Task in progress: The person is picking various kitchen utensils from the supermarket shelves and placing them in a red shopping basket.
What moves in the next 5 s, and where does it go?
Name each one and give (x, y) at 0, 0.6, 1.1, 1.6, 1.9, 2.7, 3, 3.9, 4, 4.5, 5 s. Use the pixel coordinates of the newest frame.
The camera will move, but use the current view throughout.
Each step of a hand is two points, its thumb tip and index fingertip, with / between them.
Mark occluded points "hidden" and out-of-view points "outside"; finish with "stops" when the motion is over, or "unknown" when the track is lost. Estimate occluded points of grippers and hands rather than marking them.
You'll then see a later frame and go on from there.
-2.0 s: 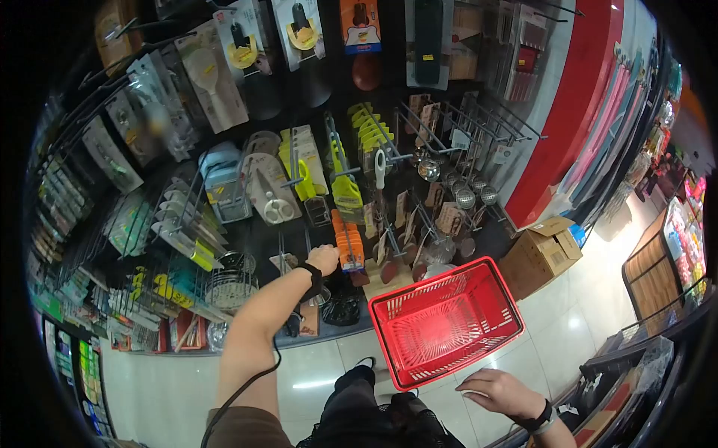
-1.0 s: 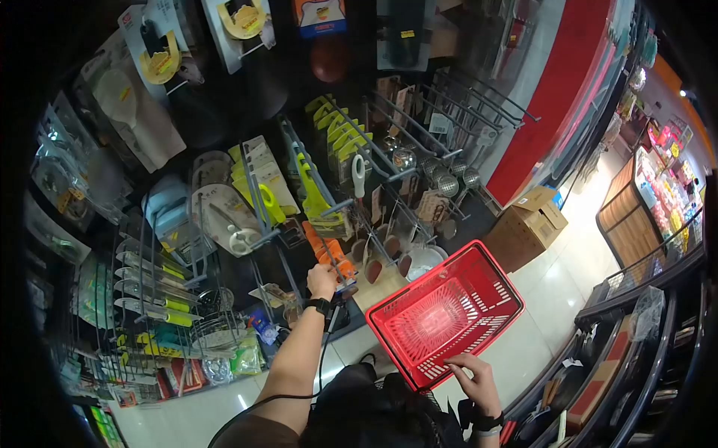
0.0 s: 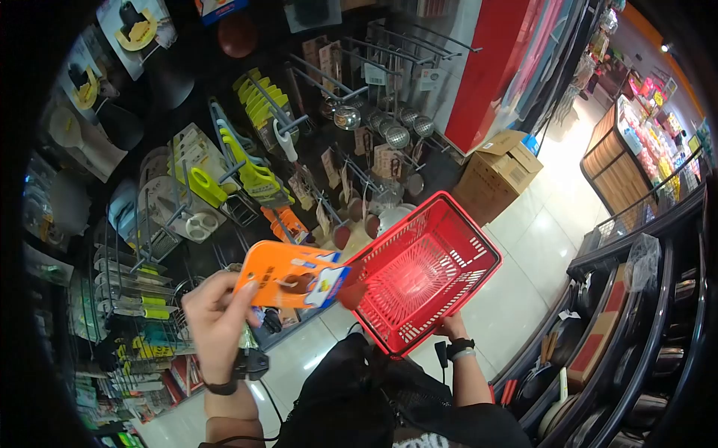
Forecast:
orange-carded brown spatulas: (301, 278) (364, 278) (359, 285) stops
orange-carded brown spatulas: hidden hidden (290, 232) (292, 224) (307, 244) (284, 305) (360, 273) (362, 281) stops
orange-carded brown spatulas: hidden hidden hidden hidden hidden hidden hidden (288, 219) (288, 219) (285, 221) (296, 234)
left hand: (244, 285)/(245, 287) (349, 279)/(347, 281) (282, 256)/(282, 257) (281, 221)/(278, 220) (288, 240)/(289, 240) (261, 293)/(254, 291) (310, 268)/(311, 265) (335, 279)/(334, 275) (304, 256)/(304, 255) (277, 216)/(270, 204) (279, 225)/(279, 224)
right hand: (438, 315)/(438, 302) (441, 310)/(442, 301) (439, 316)/(441, 300) (439, 318)/(442, 303) (440, 316)/(445, 302) (440, 312)/(451, 304) (441, 312)/(448, 303) (441, 314)/(448, 302) (440, 315)/(448, 301) (455, 308)/(479, 296) (411, 298)/(415, 285)

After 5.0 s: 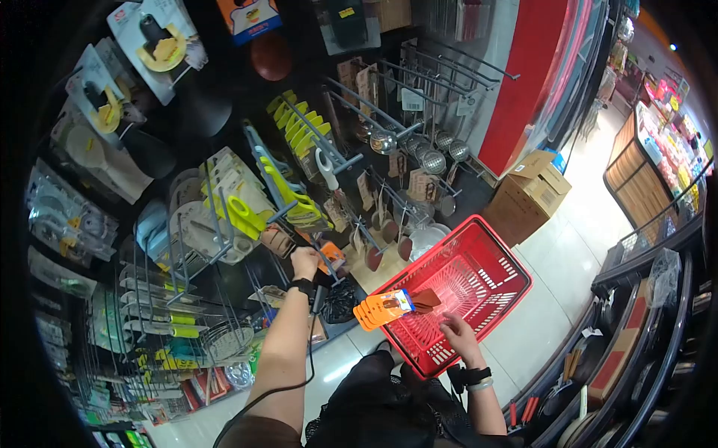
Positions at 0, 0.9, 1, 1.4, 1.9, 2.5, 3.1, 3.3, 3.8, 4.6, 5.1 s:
orange-carded brown spatulas: (330, 259) (329, 325) (316, 337) (312, 358) (422, 326) (401, 332) (398, 325) (401, 324) stops
green-handled carded peelers: (243, 214) (243, 214) (243, 214) (243, 214) (243, 214) (243, 214) (243, 214) (243, 214) (236, 203) (241, 254) (260, 308)
left hand: (312, 250)/(312, 249) (318, 316)/(315, 317) (304, 328)/(302, 327) (250, 376)/(246, 374) (412, 324)/(407, 326) (382, 347)/(381, 356) (358, 342)/(359, 351) (311, 310)/(319, 314) (224, 198)/(191, 183) (224, 221)/(224, 212) (244, 266)/(249, 254)
right hand: (445, 323)/(448, 310) (421, 335)/(420, 324) (414, 335)/(413, 324) (402, 348)/(395, 329) (437, 329)/(440, 311) (391, 338)/(391, 335) (417, 346)/(416, 340) (429, 346)/(427, 339) (434, 345)/(433, 338) (396, 356)/(397, 348) (362, 343)/(365, 314)

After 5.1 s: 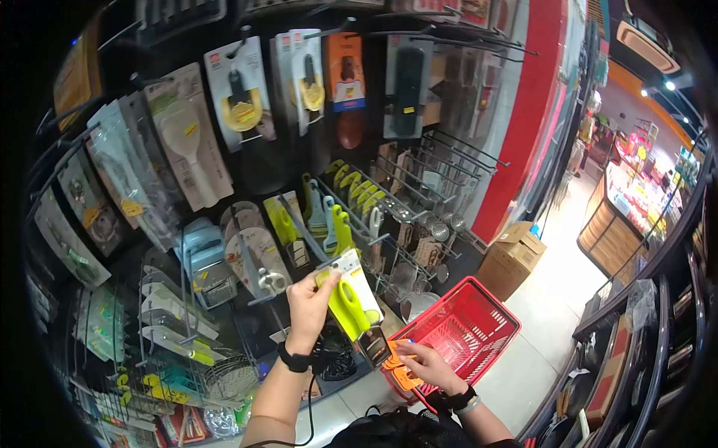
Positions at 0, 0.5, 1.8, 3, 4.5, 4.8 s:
green-handled carded peelers: (353, 306) (457, 323) (437, 337) (428, 354) stops
white-carded black spatulas: (241, 113) (241, 113) (241, 113) (241, 113) hidden (275, 122)
left hand: (339, 275)/(337, 269) (465, 307)/(462, 298) (424, 336)/(421, 333) (410, 294)/(405, 296) unknown
right hand: (401, 361)/(400, 339) (437, 334)/(479, 295) (465, 377)/(483, 359) (468, 382)/(471, 369) unknown

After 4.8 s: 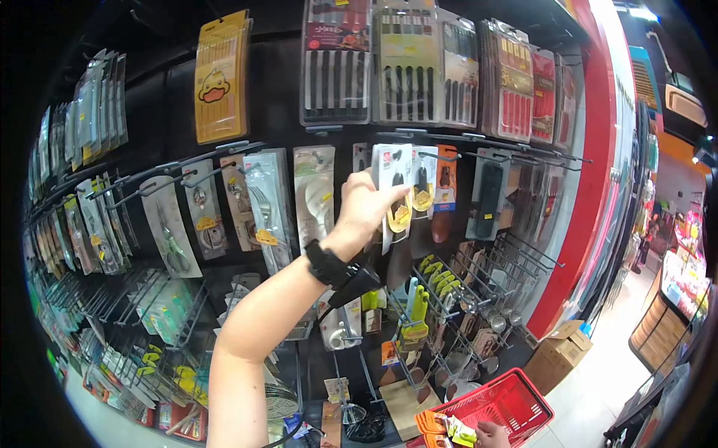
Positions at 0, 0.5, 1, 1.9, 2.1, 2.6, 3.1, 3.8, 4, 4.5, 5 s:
white-carded black spatulas: (397, 213) (495, 343) (523, 409) (485, 408) (464, 413) (477, 412) (456, 415) hidden hidden hidden hidden
left hand: (405, 186)/(402, 177) (518, 338)/(524, 317) (527, 411)/(536, 398) (434, 419)/(433, 410) (422, 422)/(422, 414) (424, 427)/(423, 420) (429, 420)/(428, 413) (415, 207)/(392, 192) (425, 192)/(380, 170) (433, 183)/(403, 175) (433, 180)/(404, 164)
right hand: (476, 432)/(480, 423) (542, 377)/(551, 346) (541, 397)/(541, 395) (490, 403)/(488, 404) (467, 411)/(463, 408) (486, 407)/(484, 405) (458, 411)/(455, 407) (450, 420)/(456, 404) (459, 419)/(466, 407) (470, 435)/(471, 427) (469, 437)/(470, 432)

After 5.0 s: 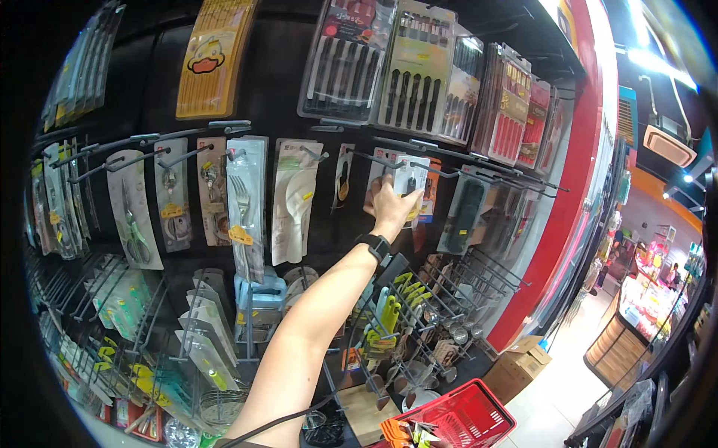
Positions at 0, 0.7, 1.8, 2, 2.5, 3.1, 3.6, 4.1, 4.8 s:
white-carded black ladles: (411, 202) (408, 205) (538, 367) (512, 411) (498, 419) (465, 417) (435, 418) (437, 415) (430, 424)
left hand: (420, 192)/(391, 172) (416, 180)/(411, 174) (533, 364)/(535, 354) (509, 420)/(521, 409) (485, 438)/(498, 427) outside/(384, 443) outside outside/(384, 444) (355, 333)/(354, 314)
right hand: (436, 444)/(436, 439) outside/(429, 446) (542, 405)/(528, 388) (550, 414)/(527, 406) (511, 424)/(500, 422) (464, 406)/(464, 407) (439, 414)/(437, 413) (426, 416)/(432, 415) (430, 420)/(435, 411)

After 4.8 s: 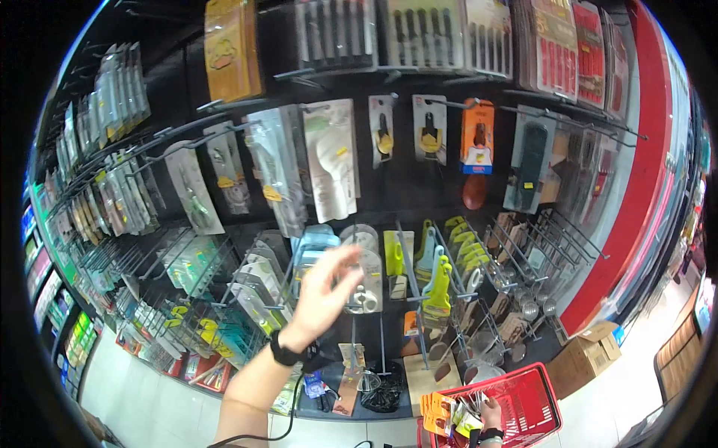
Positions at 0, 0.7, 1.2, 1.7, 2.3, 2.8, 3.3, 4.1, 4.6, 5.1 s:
packaged white rice paddles: (332, 160) (332, 157) (339, 155) (346, 163) (318, 196) (445, 330) (524, 392) (521, 409) (499, 397) (493, 406)
left hand: (360, 288)/(362, 268) (327, 121)/(303, 120) (318, 114)/(324, 114) (321, 108)/(321, 104) (292, 123)/(295, 115) (440, 321)/(447, 291) (530, 438)/(550, 432) (469, 436)/(474, 431) (424, 423)/(428, 419) (394, 399)/(398, 394)
right hand: (478, 399)/(486, 391) (455, 417)/(461, 406) (456, 425)/(460, 417) (443, 427)/(444, 421) (440, 416)/(440, 409) (506, 398)/(507, 383) (581, 445)/(548, 430) (540, 411)/(546, 412) (506, 393)/(511, 392) (498, 389)/(501, 383)

